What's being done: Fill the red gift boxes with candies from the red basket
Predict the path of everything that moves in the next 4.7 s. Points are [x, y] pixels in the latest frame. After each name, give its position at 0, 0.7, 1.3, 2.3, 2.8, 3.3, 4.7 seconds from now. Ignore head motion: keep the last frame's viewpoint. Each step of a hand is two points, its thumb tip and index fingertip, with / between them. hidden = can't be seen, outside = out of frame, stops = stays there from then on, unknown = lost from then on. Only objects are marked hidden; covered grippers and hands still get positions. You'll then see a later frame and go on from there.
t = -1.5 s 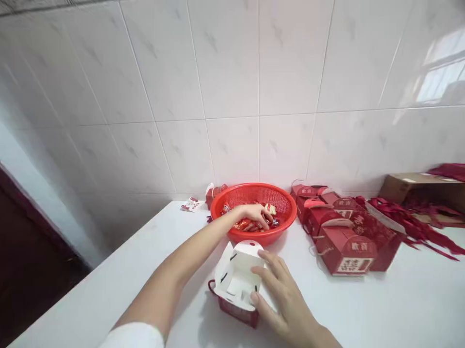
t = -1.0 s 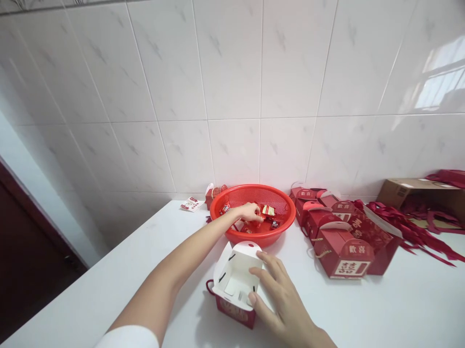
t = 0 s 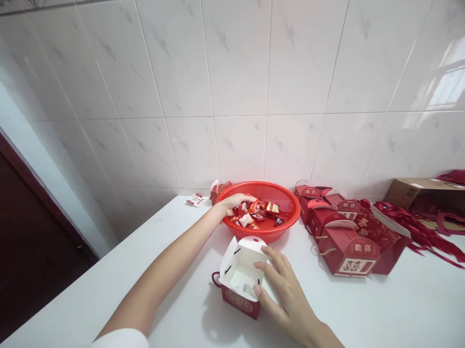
red gift box with rounded flaps and cord handles: [242, 282] [243, 284] [244, 285] [244, 286] [242, 297] [244, 297] [371, 303]
handful of wrapped candies: [240, 208] [249, 266] [247, 276] hidden hidden hidden hidden
left hand: [261, 202]/[256, 204] [258, 263]/[258, 258] [270, 239]/[265, 240] [242, 297]/[244, 283] [239, 287]/[238, 245] [238, 286]/[239, 276] [251, 301]/[257, 285]
right hand: [258, 285]/[254, 269] [258, 284]/[258, 258] [258, 284]/[259, 258] [257, 297]/[253, 272] [260, 300]/[254, 280] [259, 284]/[262, 254] [357, 290]/[374, 270]

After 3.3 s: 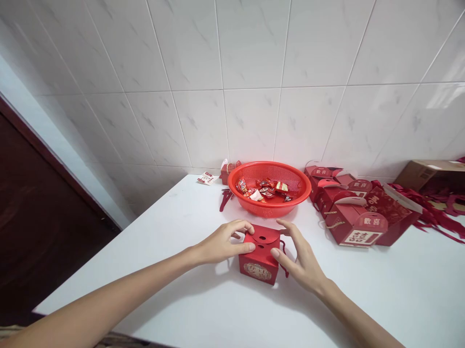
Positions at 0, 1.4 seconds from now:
red gift box with rounded flaps and cord handles: [261, 255] [375, 263]
left hand: [255, 247]/[254, 239] [269, 257]/[272, 246]
right hand: [274, 246]/[276, 222] [363, 252]/[380, 238]

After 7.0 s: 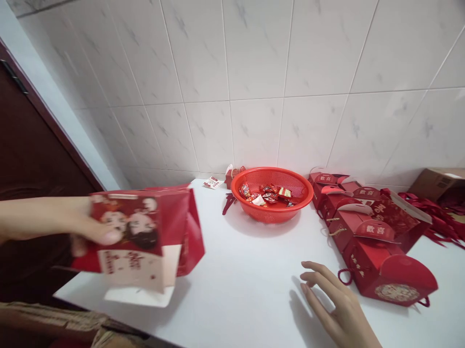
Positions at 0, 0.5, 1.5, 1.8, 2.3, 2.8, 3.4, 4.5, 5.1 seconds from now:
red floral gift bag with gold characters: hidden [256, 251] [257, 248] [270, 257] [267, 252] [274, 243] stops
red gift box with rounded flaps and cord handles: hidden [189, 234] [190, 214] stops
right hand: [307, 286]/[302, 285] [287, 274]/[281, 257] [286, 237]/[291, 244] [288, 235]/[292, 241] [301, 223]/[291, 222] [292, 237]/[280, 234] [289, 239]/[279, 233] [285, 242]/[279, 231] [285, 242]/[279, 230]

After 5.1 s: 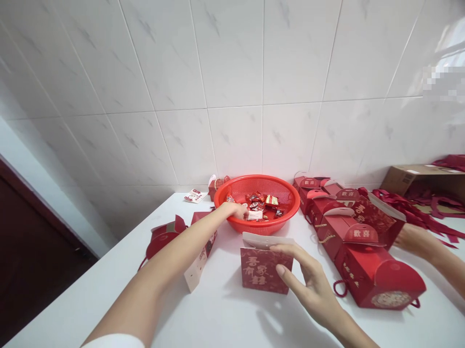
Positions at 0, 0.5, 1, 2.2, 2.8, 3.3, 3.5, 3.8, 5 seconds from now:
handful of wrapped candies: hidden [240, 200] [243, 195] [270, 225] hidden hidden hidden hidden hidden
left hand: [250, 218]/[249, 215] [248, 206]/[251, 199] [254, 196]/[258, 189] [284, 218]/[285, 235] [287, 228]/[298, 227] [253, 197]/[255, 198] [250, 229]/[259, 226] [257, 227]/[268, 223] [263, 200]/[255, 204]
right hand: [277, 264]/[270, 251] [277, 265]/[270, 252] [285, 255]/[269, 258] [281, 255]/[274, 254] [281, 257]/[275, 261] [276, 266]/[272, 258] [276, 268]/[272, 259] [275, 270]/[271, 258] [274, 271]/[269, 249]

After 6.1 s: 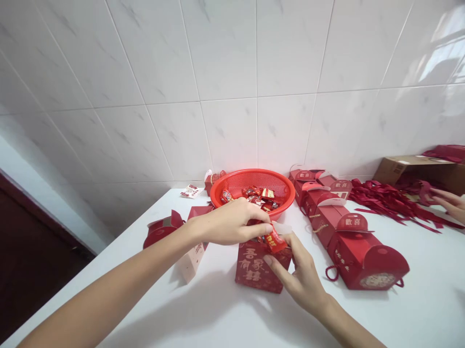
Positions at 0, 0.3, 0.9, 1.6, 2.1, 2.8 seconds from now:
red floral gift bag with gold characters: [262, 264] [262, 259] [262, 259] [263, 260] stops
handful of wrapped candies: [274, 239] [266, 223] [253, 227] hidden hidden hidden
left hand: [274, 228]/[268, 244] [265, 212]/[252, 224] [264, 214]/[256, 224] [264, 222]/[265, 218] [253, 236]/[261, 223] [253, 245]/[257, 240]
right hand: [269, 253]/[270, 245] [271, 253]/[283, 258] [269, 255]/[281, 258] [272, 252]/[277, 250] [278, 240]/[279, 223] [279, 238]/[275, 242]

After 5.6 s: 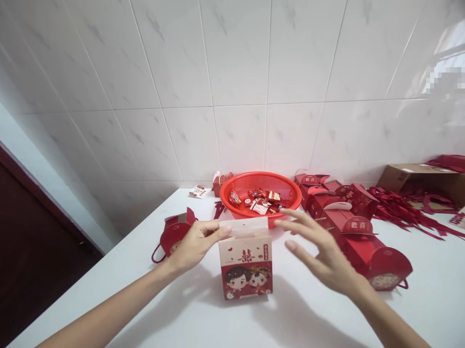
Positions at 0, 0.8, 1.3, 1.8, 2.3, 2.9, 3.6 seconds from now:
red and white gift bag with cartoon couple: hidden [268, 281] [277, 287] [277, 285] [277, 283] [273, 288] [270, 278]
right hand: [290, 239]/[278, 225] [275, 254]/[284, 265] [283, 251]/[283, 257] [288, 252]/[278, 247] [296, 252]/[284, 246] [296, 254]/[276, 236] [299, 257]/[273, 238]

